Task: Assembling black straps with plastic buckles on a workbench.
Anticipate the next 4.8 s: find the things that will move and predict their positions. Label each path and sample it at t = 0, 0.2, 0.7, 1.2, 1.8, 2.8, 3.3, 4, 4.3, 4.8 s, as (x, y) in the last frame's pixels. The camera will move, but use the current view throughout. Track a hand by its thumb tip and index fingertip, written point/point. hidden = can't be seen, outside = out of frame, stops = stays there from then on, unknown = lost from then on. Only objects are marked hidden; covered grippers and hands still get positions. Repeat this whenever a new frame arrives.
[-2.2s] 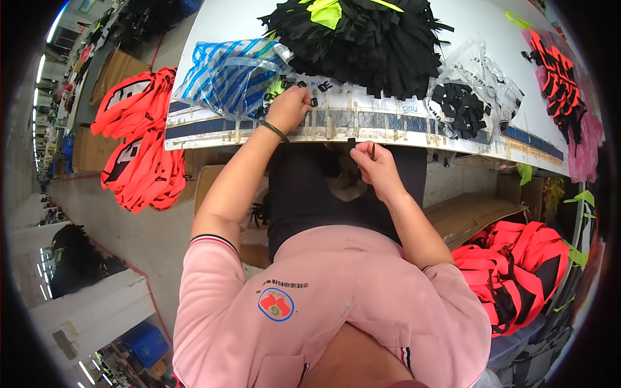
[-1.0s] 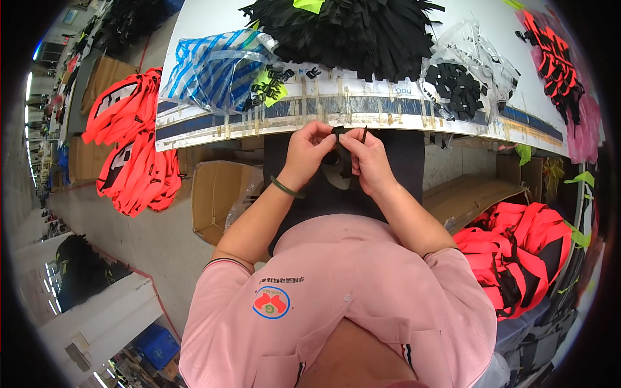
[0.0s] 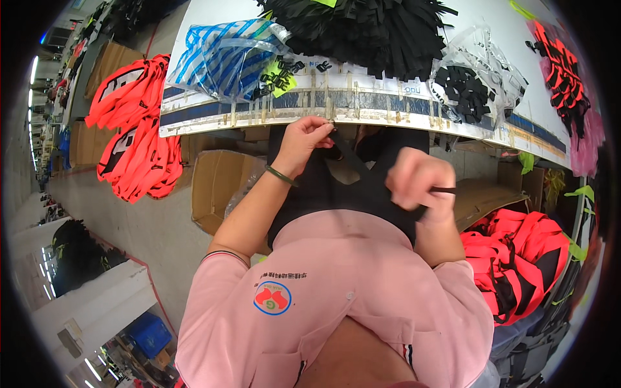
black webbing strap: (351, 157) (335, 143) (341, 121) (341, 134) (346, 143) (351, 158) (338, 170) (345, 171) (357, 151) (360, 162)
black plastic buckle: (333, 127) (332, 121) (349, 138) (344, 134) (349, 141) hidden hidden hidden hidden hidden
small black elastic loop: hidden hidden hidden hidden hidden hidden hidden (468, 105) (394, 131) (360, 157)
thin dark pointed tool: (441, 190) (414, 170) (370, 142) (368, 144) (372, 142) (392, 134) hidden hidden hidden hidden
left hand: (329, 126)/(330, 126) (327, 126)/(326, 124) (340, 141)/(340, 134) (337, 140)/(336, 132) (342, 152)/(343, 144) (339, 140)/(350, 142) (342, 158)/(346, 162) (356, 162)/(356, 168) (354, 155)/(354, 160) (357, 161)/(359, 161)
right hand: (402, 196)/(404, 202) (368, 151)/(374, 150) (348, 147)/(354, 152) (348, 147)/(354, 150) (350, 148)/(355, 151) (365, 135)/(363, 128) (416, 114)/(414, 112) (464, 106)/(470, 106) (405, 133)/(403, 126) (370, 158)/(360, 152)

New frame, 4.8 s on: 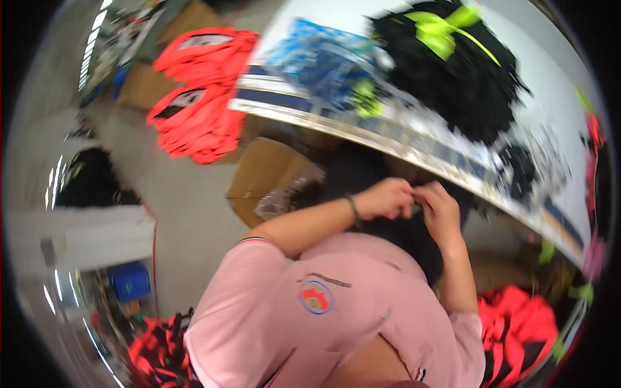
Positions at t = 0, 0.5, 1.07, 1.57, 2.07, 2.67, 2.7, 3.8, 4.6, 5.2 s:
black webbing strap: (413, 202) (419, 185) (412, 185) (412, 187) (414, 186) (404, 196) (404, 196) (414, 194) (322, 172) hidden
small black elastic loop: (416, 197) (425, 181) (424, 174) (422, 174) (421, 183) (410, 194) (410, 194) (421, 192) hidden hidden
thin dark pointed tool: hidden hidden hidden hidden hidden (431, 191) (430, 191) (446, 187) hidden hidden
left hand: (411, 200)/(412, 201) (416, 186)/(419, 183) (417, 177)/(422, 172) (417, 177)/(418, 170) (412, 190)/(416, 184) (411, 188)/(408, 193) (410, 185)/(408, 191) (407, 201)/(404, 199) (323, 175)/(329, 172) (324, 184)/(325, 178)
right hand: (424, 201)/(419, 193) (435, 181)/(435, 169) (420, 191)/(421, 183) (422, 188)/(422, 181) (426, 188)/(429, 196) (415, 199)/(418, 196) (413, 199)/(416, 198) (428, 191)/(432, 191) (386, 194)/(388, 191) (473, 130)/(478, 136)

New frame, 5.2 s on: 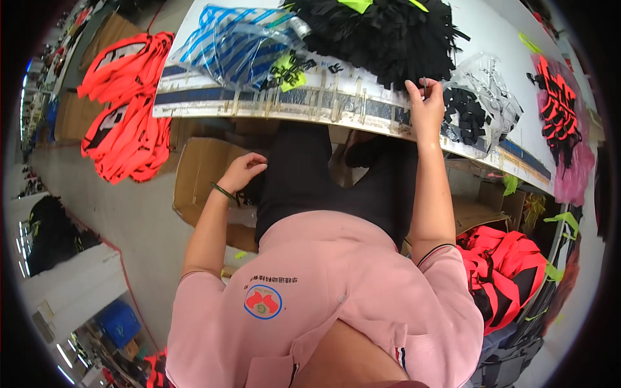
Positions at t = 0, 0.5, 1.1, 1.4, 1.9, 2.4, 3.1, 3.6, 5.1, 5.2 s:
black webbing strap: hidden hidden (407, 81) (379, 110) (368, 135) (389, 121) (360, 140) (347, 147) (352, 152) (352, 153)
black plastic buckle: (335, 68) (335, 68) (335, 68) (335, 68) (335, 68) (335, 68) (352, 126) (348, 134) (354, 142) (354, 142)
left hand: (264, 168)/(265, 162) (349, 141)/(353, 137) (346, 146)/(352, 143) (356, 146)/(362, 138) (347, 159)/(352, 154) (332, 83)/(327, 76) (343, 107)/(348, 118) (341, 139)/(345, 132) (345, 146)/(346, 142) (346, 147)/(347, 143)
right hand: (412, 82)/(419, 87) (401, 83)/(415, 82) (400, 87)/(409, 91) (353, 135)/(364, 143) (379, 115)/(373, 119) (383, 129)/(385, 130) (365, 140)/(366, 142) (354, 143)/(358, 147) (357, 149)/(357, 152) (357, 148)/(357, 151)

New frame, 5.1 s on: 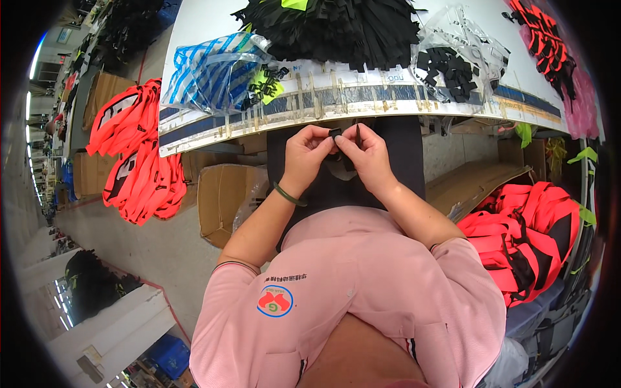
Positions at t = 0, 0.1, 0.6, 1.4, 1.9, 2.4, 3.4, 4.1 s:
black webbing strap: (339, 144) (339, 144) (335, 147) (327, 124) (337, 143) (341, 152) (340, 179) (350, 150)
black plastic buckle: (335, 133) (335, 133) (332, 144) (334, 132) (340, 147) (340, 149) hidden hidden
thin dark pointed tool: (358, 134) (358, 133) (358, 144) (356, 138) (362, 132) (362, 135) (373, 130) hidden
left hand: (331, 140)/(331, 135) (332, 141)/(332, 136) (329, 139)/(334, 141) (328, 139)/(326, 133) (333, 154)/(332, 145) (337, 166)/(336, 157) (340, 150)/(357, 159) (351, 152)/(358, 162)
right hand: (340, 139)/(341, 142) (340, 138)/(342, 141) (340, 145)/(340, 141) (338, 142)/(344, 146) (346, 140)/(345, 137) (348, 148)/(346, 146) (352, 141)/(345, 136) (358, 149)/(354, 129)

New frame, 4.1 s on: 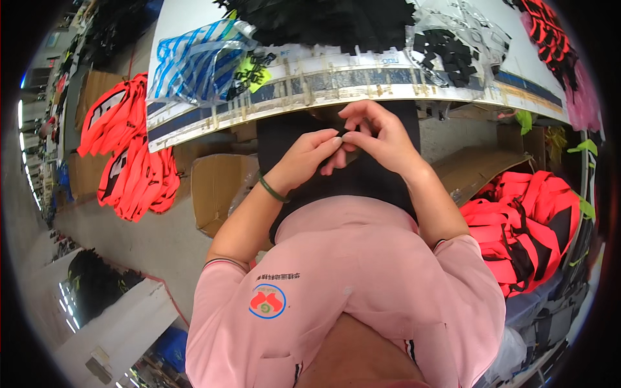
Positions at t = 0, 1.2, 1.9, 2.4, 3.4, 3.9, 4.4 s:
black webbing strap: (341, 139) (345, 141) (341, 131) (336, 130) (330, 127) (330, 125) (340, 175)
small black elastic loop: hidden (343, 140) (343, 125) (341, 116) (333, 109) (340, 115) (348, 170)
left hand: (342, 141)/(350, 152) (346, 144)/(347, 143) (343, 133)/(344, 129) (337, 122)/(337, 115) (329, 114)/(327, 106) (334, 123)/(332, 113) (342, 187)/(337, 178)
right hand: (349, 138)/(344, 117) (359, 135)/(347, 135) (347, 130)/(338, 122) (345, 129)/(344, 125) (341, 130)/(337, 121) (344, 124)/(339, 117) (347, 164)/(356, 154)

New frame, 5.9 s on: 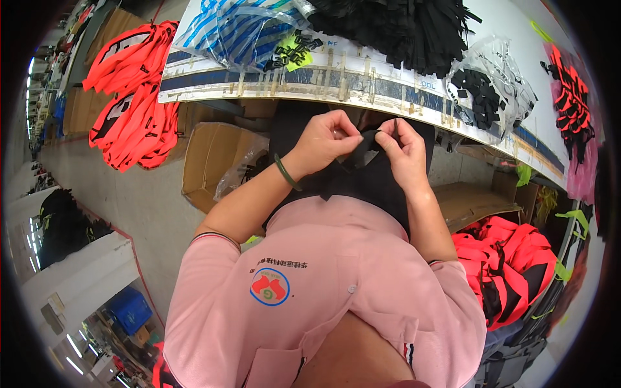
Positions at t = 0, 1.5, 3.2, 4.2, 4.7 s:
black webbing strap: hidden hidden (402, 92) (403, 105) (382, 102)
left hand: (360, 144)/(356, 140) (255, 176)/(255, 166) (366, 131)/(377, 137) (321, 52)/(319, 47) (329, 56)/(331, 53)
right hand: (377, 135)/(380, 138) (314, 139)/(310, 129) (395, 103)/(386, 104) (395, 117)/(402, 127) (378, 115)/(384, 121)

